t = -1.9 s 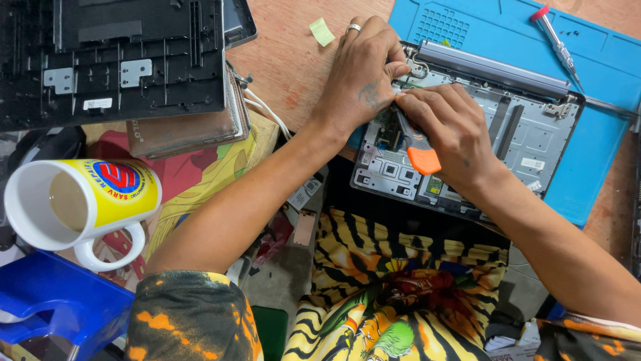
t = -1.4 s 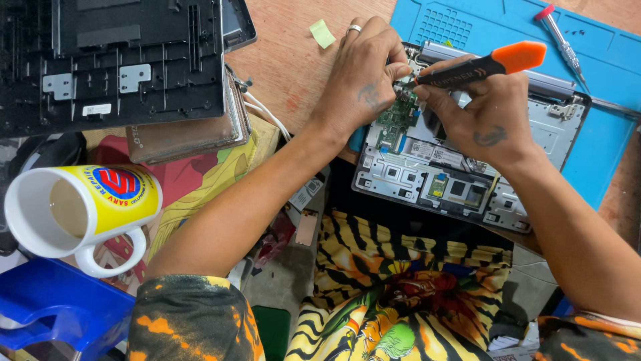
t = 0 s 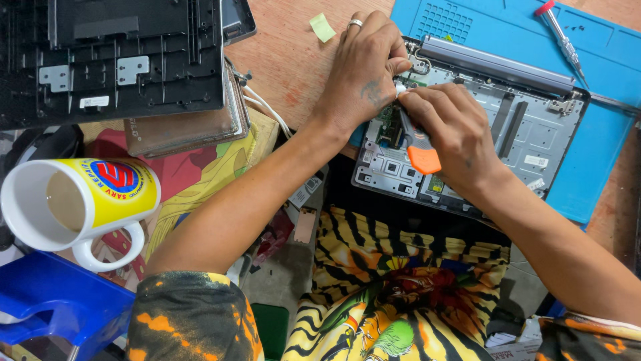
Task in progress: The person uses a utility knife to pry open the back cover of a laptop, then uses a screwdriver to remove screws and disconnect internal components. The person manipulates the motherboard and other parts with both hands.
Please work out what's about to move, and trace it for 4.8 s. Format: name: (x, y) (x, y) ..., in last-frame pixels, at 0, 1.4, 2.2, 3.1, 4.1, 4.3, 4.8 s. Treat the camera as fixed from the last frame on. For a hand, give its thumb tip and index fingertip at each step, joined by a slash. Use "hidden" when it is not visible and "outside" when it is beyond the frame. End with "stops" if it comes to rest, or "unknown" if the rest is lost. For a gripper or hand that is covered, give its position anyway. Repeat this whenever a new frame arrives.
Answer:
orange and black utility knife: (417, 140) (481, 77) (416, 137) (498, 78) (434, 46) (433, 37) (447, 38)
left hand: (404, 62)/(392, 60) (414, 67)/(396, 69) (407, 68)/(395, 65) (415, 70)/(398, 69) (409, 66)/(396, 67) stops
right hand: (411, 119)/(404, 92) (422, 93)/(430, 75) (424, 134)/(408, 95) (432, 92)/(441, 77) (407, 87)/(414, 75) stops

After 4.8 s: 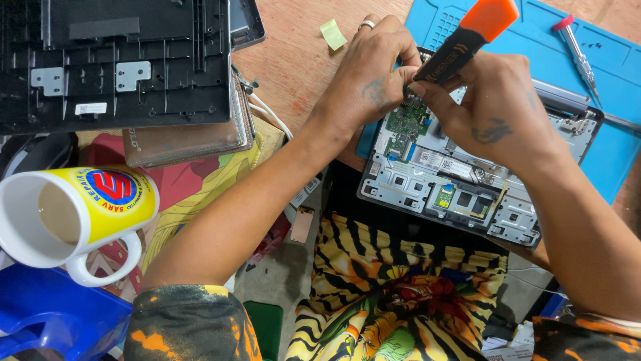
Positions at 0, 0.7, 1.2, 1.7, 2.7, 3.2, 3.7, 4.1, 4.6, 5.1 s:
orange and black utility knife: (463, 43) (425, 107) (411, 129) (529, 85) (523, 1) stops
left hand: (416, 67)/(405, 69) (427, 68)/(406, 68) (423, 68)/(408, 66) (427, 69)/(411, 63) (417, 50)/(408, 52) (416, 53)/(404, 49) (413, 53)/(407, 45) (411, 53)/(408, 43) stops
right hand: (420, 91)/(424, 78) (418, 110)/(412, 83) (423, 118)/(410, 92) (455, 102)/(462, 83) (424, 85)/(419, 70) (425, 79)/(421, 70) (431, 78)/(423, 73) (428, 77)/(419, 72) stops

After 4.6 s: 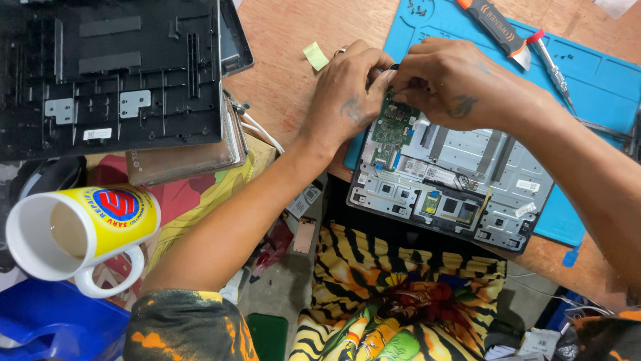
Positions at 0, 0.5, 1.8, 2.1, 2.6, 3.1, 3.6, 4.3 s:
right hand: (407, 96)/(401, 91) (408, 95)/(400, 88) (407, 95)/(399, 85) (413, 93)/(408, 76) (421, 104)/(401, 101) (425, 107)/(409, 97) (436, 112)/(411, 92) (421, 101)/(403, 96)

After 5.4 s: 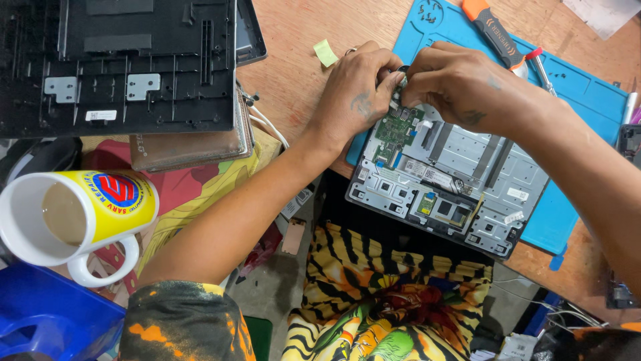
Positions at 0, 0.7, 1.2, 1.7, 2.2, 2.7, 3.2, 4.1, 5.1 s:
small silver metal bracket: hidden (403, 85) (422, 78) (435, 13) hidden hidden hidden hidden hidden
left hand: (401, 75)/(396, 71) (399, 76)/(400, 67) (404, 77)/(399, 71) (403, 74)/(398, 70) (405, 71)/(401, 67) (408, 61)/(401, 64) (410, 80)/(397, 76) (448, 33)/(429, 29) (443, 43)/(415, 53)
right hand: (423, 100)/(409, 102) (428, 94)/(410, 84) (444, 81)/(435, 75) (439, 29)/(444, 29) (435, 35)/(444, 33) (521, 40)/(524, 39) (572, 90)/(580, 90) (571, 106)/(576, 106) (602, 112)/(610, 111)

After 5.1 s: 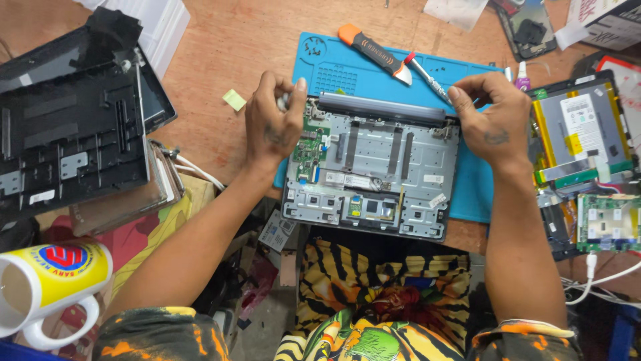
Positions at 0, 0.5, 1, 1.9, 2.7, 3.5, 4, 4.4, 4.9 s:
silver screwdriver with red cap: (430, 80) (430, 80) (430, 80) (438, 89) (461, 84) (471, 77) (413, 109) (346, 154) (320, 185)
left hand: (302, 83)/(289, 95) (319, 119)/(296, 100) (315, 131)/(299, 100) (312, 94)/(289, 78) (342, 141)/(347, 133) (301, 89)/(294, 64) (300, 98)/(288, 99) stops
right hand: (453, 92)/(460, 88) (463, 84)/(470, 82) (438, 89)/(446, 83) (441, 100)/(446, 87) (464, 102)/(471, 96) (448, 99)/(495, 60) (396, 125)/(442, 73) (348, 162)/(335, 142) (314, 192)/(306, 180)

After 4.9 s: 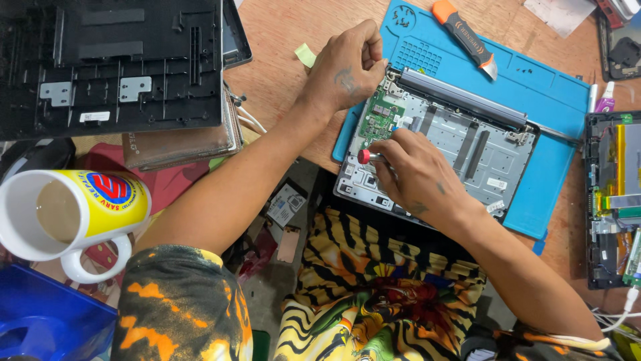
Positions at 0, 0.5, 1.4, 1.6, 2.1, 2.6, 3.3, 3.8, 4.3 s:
silver screwdriver with red cap: (383, 158) (371, 165) (406, 137) (413, 144) (398, 169) (382, 175) (379, 169) stops
right hand: (377, 165)/(372, 149) (373, 167)/(373, 158) (397, 144)/(397, 137) (403, 150)/(405, 141) (395, 172)/(388, 159) (385, 177)/(360, 160) (378, 173)/(362, 167) stops

